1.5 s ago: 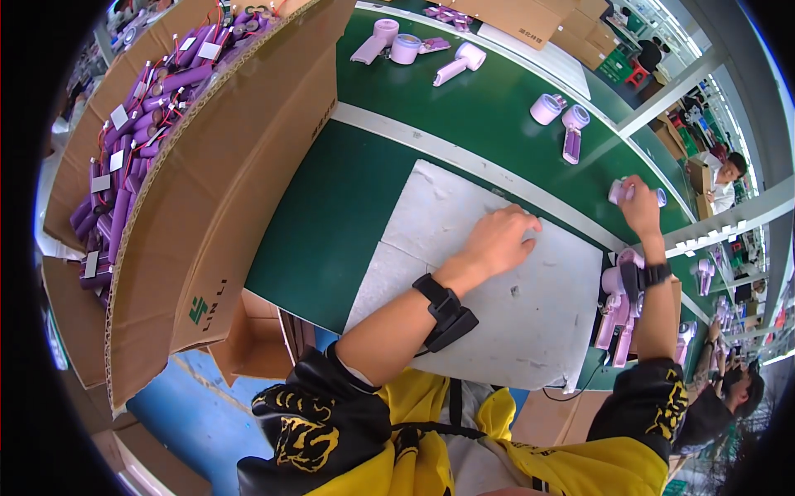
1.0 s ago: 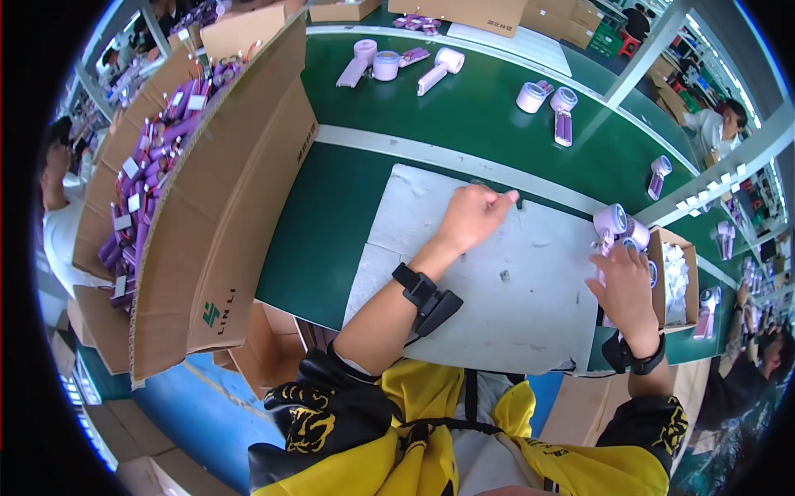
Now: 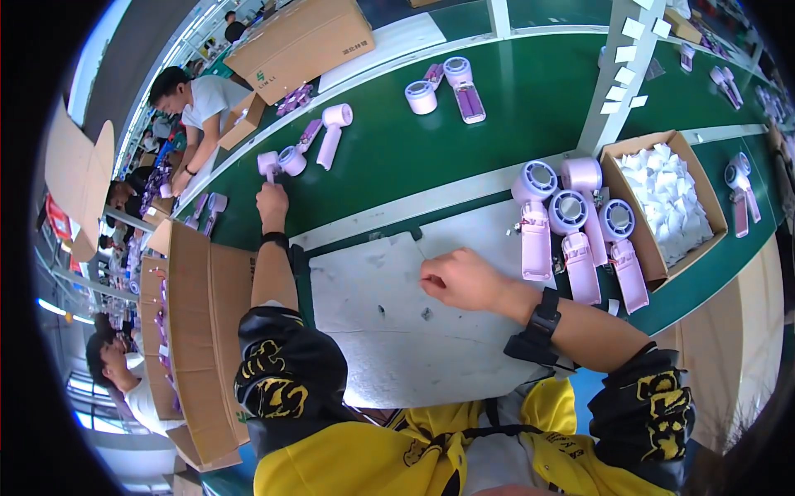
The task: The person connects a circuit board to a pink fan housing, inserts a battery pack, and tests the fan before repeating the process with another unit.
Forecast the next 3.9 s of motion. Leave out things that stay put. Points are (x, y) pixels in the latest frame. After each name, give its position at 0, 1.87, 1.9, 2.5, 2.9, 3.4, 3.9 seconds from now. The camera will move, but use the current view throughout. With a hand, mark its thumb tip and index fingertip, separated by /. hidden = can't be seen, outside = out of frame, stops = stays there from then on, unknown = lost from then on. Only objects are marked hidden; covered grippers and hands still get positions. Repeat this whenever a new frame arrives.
pink fan housing with open handle: (268, 170) (461, 250) (462, 250) (462, 265) (462, 266) (463, 266) (458, 271)
left hand: (278, 186)/(268, 181) (229, 243)/(233, 243) (217, 235)/(222, 231) (216, 295)/(189, 277) (207, 287)/(182, 280) (201, 293)/(186, 283) (200, 296)/(180, 293)
right hand: (426, 284)/(432, 282) (467, 244)/(456, 200) (468, 245)/(457, 201) (473, 260)/(460, 214) (475, 259)/(461, 214) (478, 258)/(462, 213) (472, 266)/(460, 217)

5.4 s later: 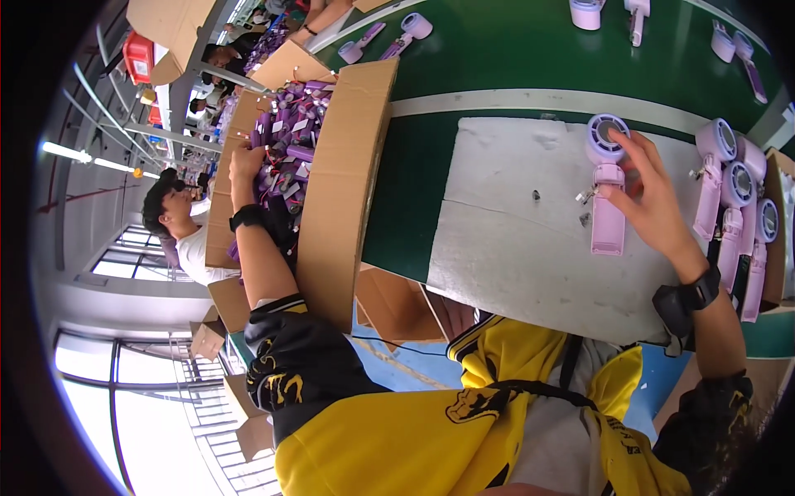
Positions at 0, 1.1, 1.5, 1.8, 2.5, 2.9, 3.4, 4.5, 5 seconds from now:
bunch of purple battery packs: (257, 139) (227, 127) (456, 164) (452, 168) (446, 166) stops
left hand: (264, 149)/(253, 143) (199, 100)/(213, 97) (458, 130)/(451, 125) (469, 154)/(454, 140) (338, 118)/(319, 72) (314, 185)/(309, 126) (315, 170)/(313, 119) (323, 168)/(319, 122) (320, 165)/(311, 121)

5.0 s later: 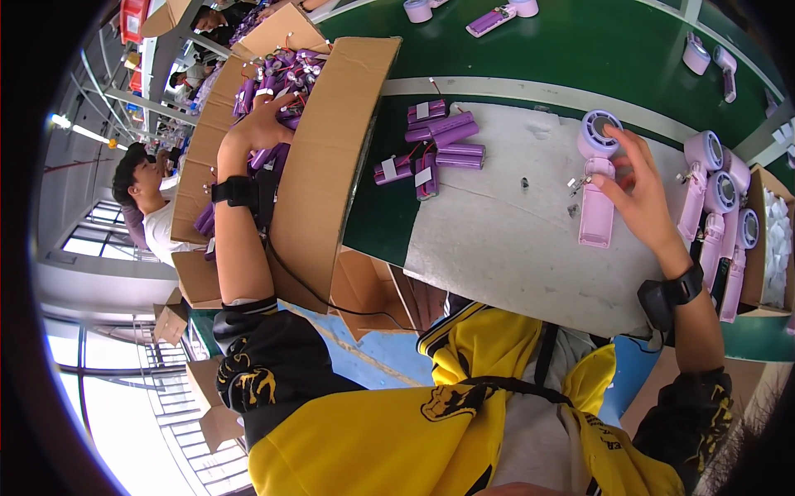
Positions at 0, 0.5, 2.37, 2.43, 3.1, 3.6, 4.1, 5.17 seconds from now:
bunch of purple battery packs: hidden hidden (267, 110) (272, 107) (264, 101) (263, 102) (254, 98) (421, 150)
left hand: (298, 141)/(294, 95) (299, 143)/(295, 100) (283, 120)/(277, 86) (286, 120)/(281, 88) (282, 109)/(268, 92) (284, 109)/(270, 91) (266, 100)/(259, 85) (425, 174)/(432, 136)

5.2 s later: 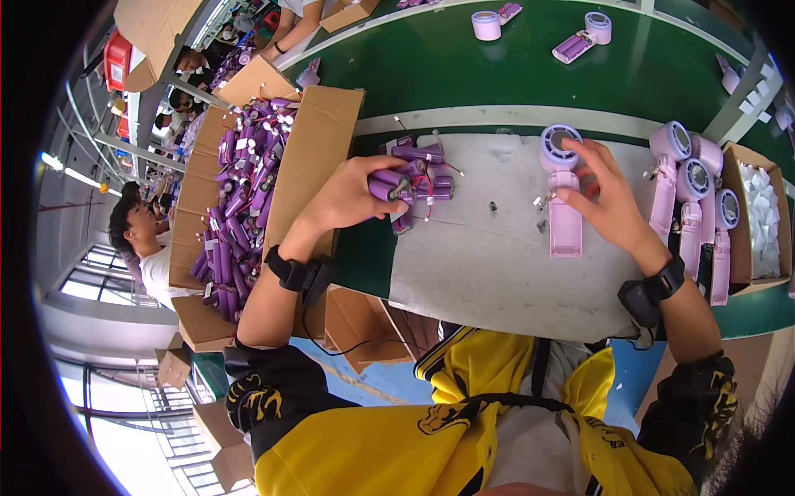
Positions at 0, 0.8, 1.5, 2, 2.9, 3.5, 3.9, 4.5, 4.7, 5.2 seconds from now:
bunch of purple battery packs: (395, 186) (390, 188) (381, 195) stops
purple battery pack with red wire: hidden hidden (370, 153) (376, 323) (585, 184) (597, 203) (601, 196) (604, 216) (606, 214) (597, 207)
small green circuit board: (539, 201) (539, 201) (539, 201) (539, 201) (534, 186) (546, 196) (551, 186) (544, 183) (548, 192) (547, 197)
left hand: (403, 208)/(406, 170) (393, 191)/(393, 154) (339, 121)/(350, 127) (330, 296)/(345, 294) (551, 203)/(543, 178) (531, 205)/(549, 189) (552, 202)/(563, 183) (549, 203)/(558, 181) (553, 207)/(562, 190) (554, 192)/(561, 188)
right hand: (566, 195)/(566, 142) (567, 194)/(568, 143) (561, 195)/(561, 141) (546, 197)/(554, 140) (567, 185)/(575, 171) (575, 204)/(580, 191) (572, 194)/(583, 181) (574, 204)/(579, 205) (575, 205)/(581, 212) (572, 196)/(577, 197)

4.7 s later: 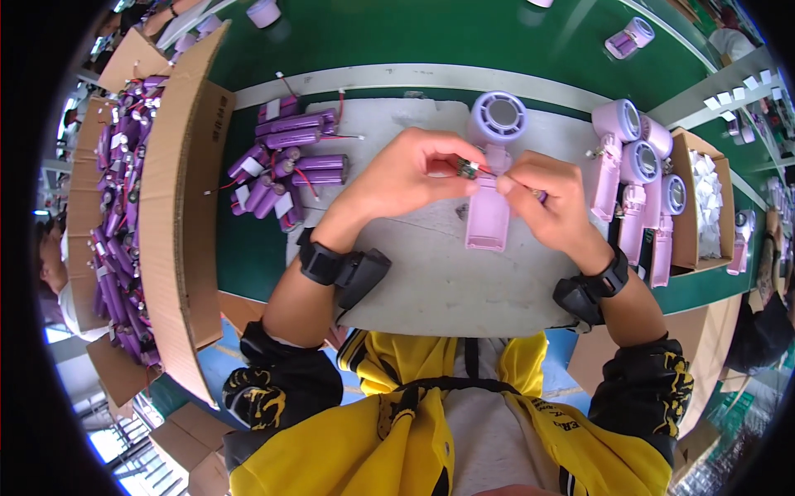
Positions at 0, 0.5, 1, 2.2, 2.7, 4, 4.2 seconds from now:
pink fan housing with open handle: (492, 170) (489, 173) (487, 173) (499, 168) (519, 168) (498, 173) (499, 173)
purple battery pack with red wire: (538, 195) (526, 186) (523, 194) (540, 184) hidden (530, 178) (530, 178)
small green circuit board: (467, 169) (466, 175) (460, 166) (479, 155) (518, 154) (501, 164) (501, 164)
left hand: (473, 186)/(484, 166) (475, 169)/(482, 163) (457, 189)/(481, 158) (475, 183)/(474, 155) (503, 176)/(522, 144) (477, 177)/(490, 158) (477, 177)/(489, 158)
right hand: (500, 185)/(507, 191) (497, 172)/(502, 173) (493, 189)/(488, 180) (506, 180)/(502, 175) (536, 166)/(538, 154) (493, 177)/(496, 147) (493, 178)/(497, 148)

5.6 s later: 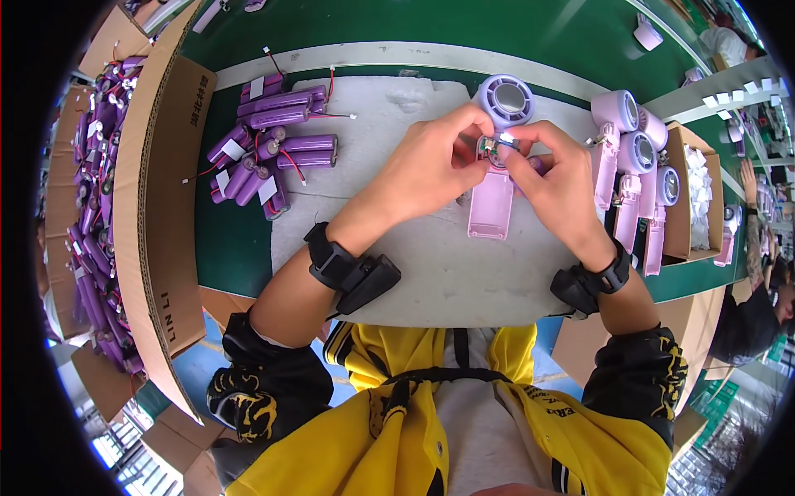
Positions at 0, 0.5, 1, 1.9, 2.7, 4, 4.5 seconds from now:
pink fan housing with open handle: (497, 157) (498, 157) (495, 157) (471, 136) (476, 139) (486, 137) (484, 138)
purple battery pack with red wire: (538, 164) (539, 168) (536, 170) (517, 165) (508, 170) (508, 170) (526, 199)
small green circuit board: (492, 148) (491, 157) (489, 156) (471, 137) (474, 140) (487, 137) (486, 138)
left hand: (484, 170)/(486, 138) (483, 174)/(490, 138) (475, 159)/(494, 135) (455, 149)/(484, 128) (467, 158)/(489, 135) (475, 152)/(499, 126) (473, 154)/(496, 129)
right hand: (505, 152)/(508, 136) (506, 163)/(511, 148) (504, 163)/(509, 146) (528, 170)/(523, 146) (533, 178)/(533, 170) (556, 149)/(555, 114) (530, 190)/(517, 171)

